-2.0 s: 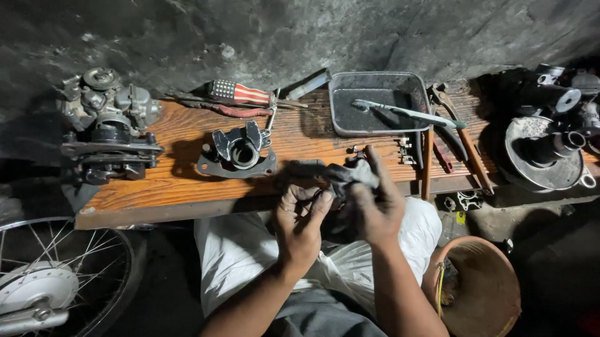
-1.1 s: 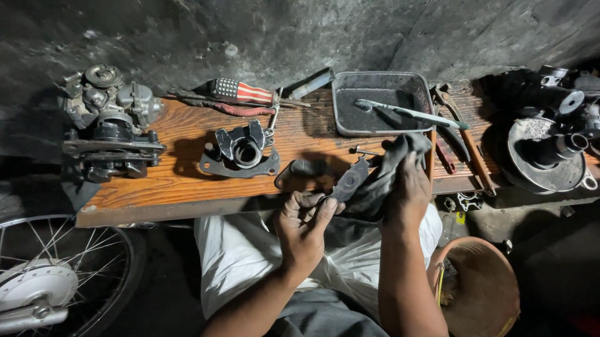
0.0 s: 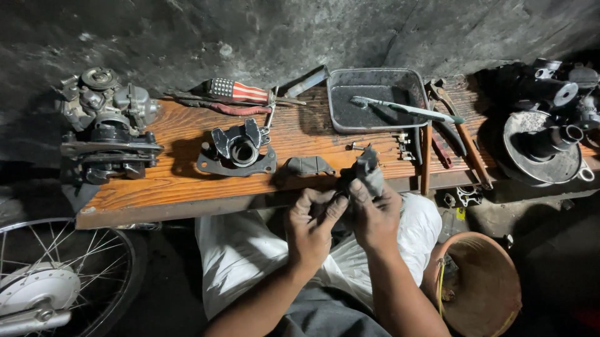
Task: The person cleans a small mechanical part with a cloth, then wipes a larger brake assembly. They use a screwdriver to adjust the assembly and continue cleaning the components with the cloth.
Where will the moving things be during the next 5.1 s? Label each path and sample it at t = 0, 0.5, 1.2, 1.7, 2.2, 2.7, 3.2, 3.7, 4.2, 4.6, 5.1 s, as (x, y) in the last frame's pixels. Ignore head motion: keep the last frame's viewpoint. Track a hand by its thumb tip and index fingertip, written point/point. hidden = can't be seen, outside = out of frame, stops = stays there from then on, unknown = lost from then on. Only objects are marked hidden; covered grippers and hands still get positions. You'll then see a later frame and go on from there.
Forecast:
grey cleaning rag: (364, 178) (382, 183) (371, 197) (390, 182) (349, 187) (348, 195) (375, 195) (359, 186) (389, 201) (404, 199) (361, 180)
dark brake pad: (345, 190) (356, 210) (341, 192) (338, 173) (344, 170) (337, 193) (346, 185) (343, 190) (352, 203) (387, 244) (368, 202)
left hand: (346, 200)/(337, 202) (351, 221)/(344, 236) (339, 198)/(339, 199) (328, 187)/(325, 180) (335, 198)/(330, 192) (342, 209)/(332, 201) (339, 201)/(335, 200) (340, 215)/(331, 204) (345, 222)/(345, 204) (373, 253)/(376, 239) (347, 221)/(347, 198)
right hand: (352, 182)/(353, 191) (385, 175)/(383, 184) (361, 207)/(368, 161) (444, 164)/(398, 163) (334, 181)/(357, 153) (358, 162)/(358, 159) (408, 148)/(392, 158) (365, 166)/(358, 171) (427, 151)/(403, 153) (469, 167)/(476, 155) (374, 209)/(378, 206)

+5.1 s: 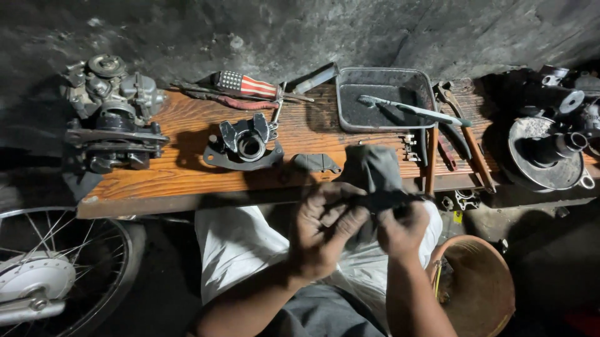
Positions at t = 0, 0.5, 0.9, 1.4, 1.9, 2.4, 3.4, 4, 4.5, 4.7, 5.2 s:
grey cleaning rag: (371, 178) (298, 73) (291, 96) stops
dark brake pad: (384, 199) (290, 184) (288, 176) (282, 181) (256, 154) (235, 144) stops
left hand: (362, 217)/(363, 195) (286, 199)/(285, 195) (286, 191)/(284, 186) (266, 184)/(271, 177) (237, 164)/(205, 142) (236, 161)/(199, 134) (235, 155)/(202, 135) (232, 155)/(202, 134) (235, 154)/(205, 132) (232, 155)/(203, 133) (230, 156)/(201, 134)
right hand: (383, 208)/(387, 205) (303, 114)/(296, 79) (333, 142)/(334, 133) (318, 185)/(319, 174) (288, 147)/(291, 138) (263, 130)/(269, 122) (264, 128)/(269, 123) (270, 123)/(274, 120) (270, 128)/(274, 121) (264, 132)/(270, 120) (261, 134)/(268, 122)

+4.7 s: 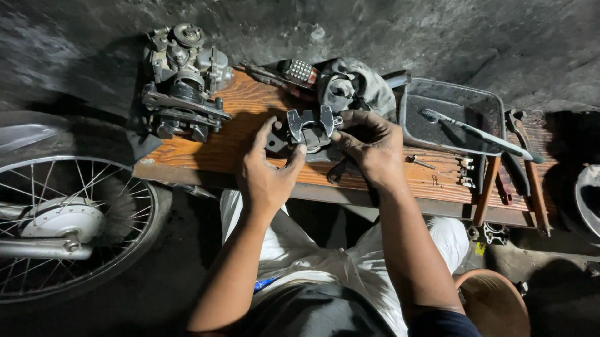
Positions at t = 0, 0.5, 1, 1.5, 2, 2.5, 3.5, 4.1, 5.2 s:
dark brake pad: (312, 136) (311, 136) (317, 142) (390, 153) (390, 160) (394, 157) (401, 154) stops
black brake caliper with bracket: (305, 133) (304, 133) (309, 135) (321, 141) (331, 141) (331, 130) (338, 134) (331, 141) (324, 129)
left hand: (303, 149)/(277, 120) (300, 149)/(274, 120) (305, 153)/(281, 119) (346, 175)/(286, 116) (348, 167)/(354, 157) (331, 145)/(345, 138) (335, 131)/(359, 123) (324, 162)/(353, 141) (410, 183)/(428, 170)
right hand: (336, 131)/(344, 120) (332, 132)/(341, 121) (346, 131)/(352, 126) (430, 162)/(436, 156) (410, 172)/(421, 168) (406, 182)/(420, 172) (489, 194)/(502, 182) (472, 198)/(478, 187) (485, 184)/(496, 179)

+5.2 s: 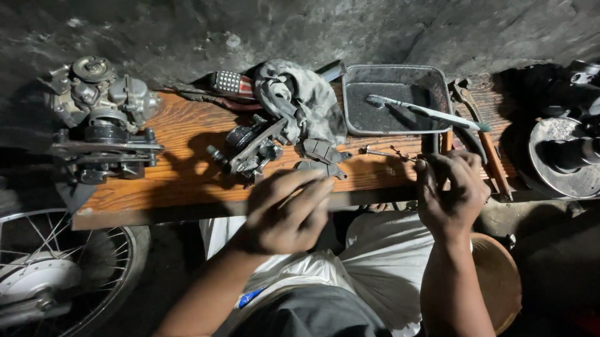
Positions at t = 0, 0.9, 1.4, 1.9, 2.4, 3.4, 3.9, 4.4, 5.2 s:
grey cleaning rag: (298, 101) (298, 101) (298, 101) (298, 101) (298, 101) (295, 103) (311, 120) stops
small silver spring clip: (401, 155) (411, 111) (409, 109) (411, 110) (413, 109) (319, 171) (309, 167) (315, 175) (312, 169)
left hand: (322, 191)/(326, 178) (434, 117)/(435, 85) (426, 114)/(425, 84) (422, 118)/(425, 85) (427, 121)/(434, 93) (319, 182)/(322, 158) (308, 177)/(314, 169) (312, 176)/(322, 199) (304, 162)/(322, 167)
right hand: (419, 166)/(427, 159) (432, 110)/(429, 117) (440, 119)/(442, 125) (439, 131)/(442, 126) (437, 128)/(439, 127) (341, 162)/(338, 133) (357, 158)/(348, 165) (325, 166)/(325, 160) (345, 145)/(330, 139)

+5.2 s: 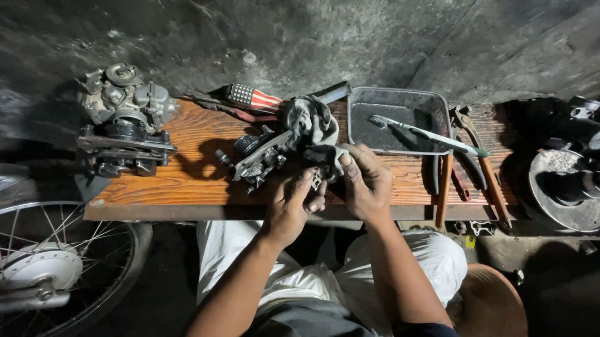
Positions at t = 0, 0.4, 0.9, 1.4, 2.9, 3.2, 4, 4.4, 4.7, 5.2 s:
grey cleaning rag: (314, 133) (312, 126) (321, 133) (318, 125) (323, 102) (321, 95) (324, 104) (324, 101) (323, 102) (327, 105)
small silver spring clip: (316, 179) (316, 175) (320, 179) (318, 172) (331, 143) (327, 136) (337, 137) stops
left hand: (308, 171)/(325, 177) (313, 177)/(319, 195) (311, 175)/(327, 178) (315, 179)/(328, 173) (339, 145)/(345, 146) (324, 153)/(328, 144) (333, 155)/(334, 138) (330, 155)/(331, 136) (328, 161)/(332, 137) (326, 161)/(335, 134)
right hand: (348, 157)/(335, 151) (328, 167)/(330, 155) (347, 153)/(339, 152) (328, 159)/(335, 155) (349, 149)/(362, 136) (344, 149)/(335, 137) (362, 145)/(359, 126) (351, 165)/(343, 140) (347, 161)/(340, 132) (342, 159)/(341, 130)

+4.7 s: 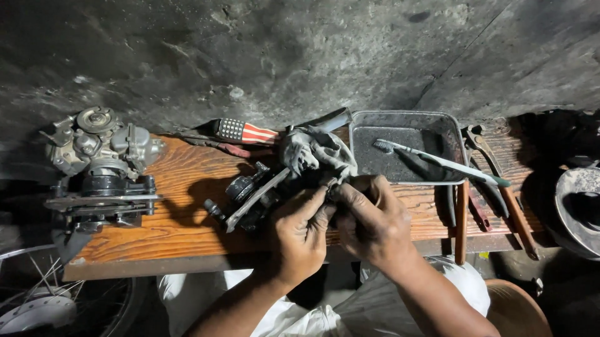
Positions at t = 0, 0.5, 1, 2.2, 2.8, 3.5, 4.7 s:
grey cleaning rag: (317, 155) (321, 157) (319, 158) (323, 165) (331, 165) (333, 177) (330, 177)
small silver spring clip: (330, 183) (333, 183) (324, 178) (336, 197) (329, 195) (319, 201) hidden
left hand: (327, 214)/(330, 189) (325, 214)/(333, 186) (323, 207)/(320, 190) (338, 216)/(334, 189) (324, 201)/(323, 188) (320, 197)/(322, 193) (337, 217)/(338, 209)
right hand: (348, 212)/(338, 185) (343, 210)/(340, 181) (357, 218)/(351, 187) (341, 202)/(346, 177) (373, 182)/(364, 183) (362, 194)/(362, 202) (357, 212)/(363, 213)

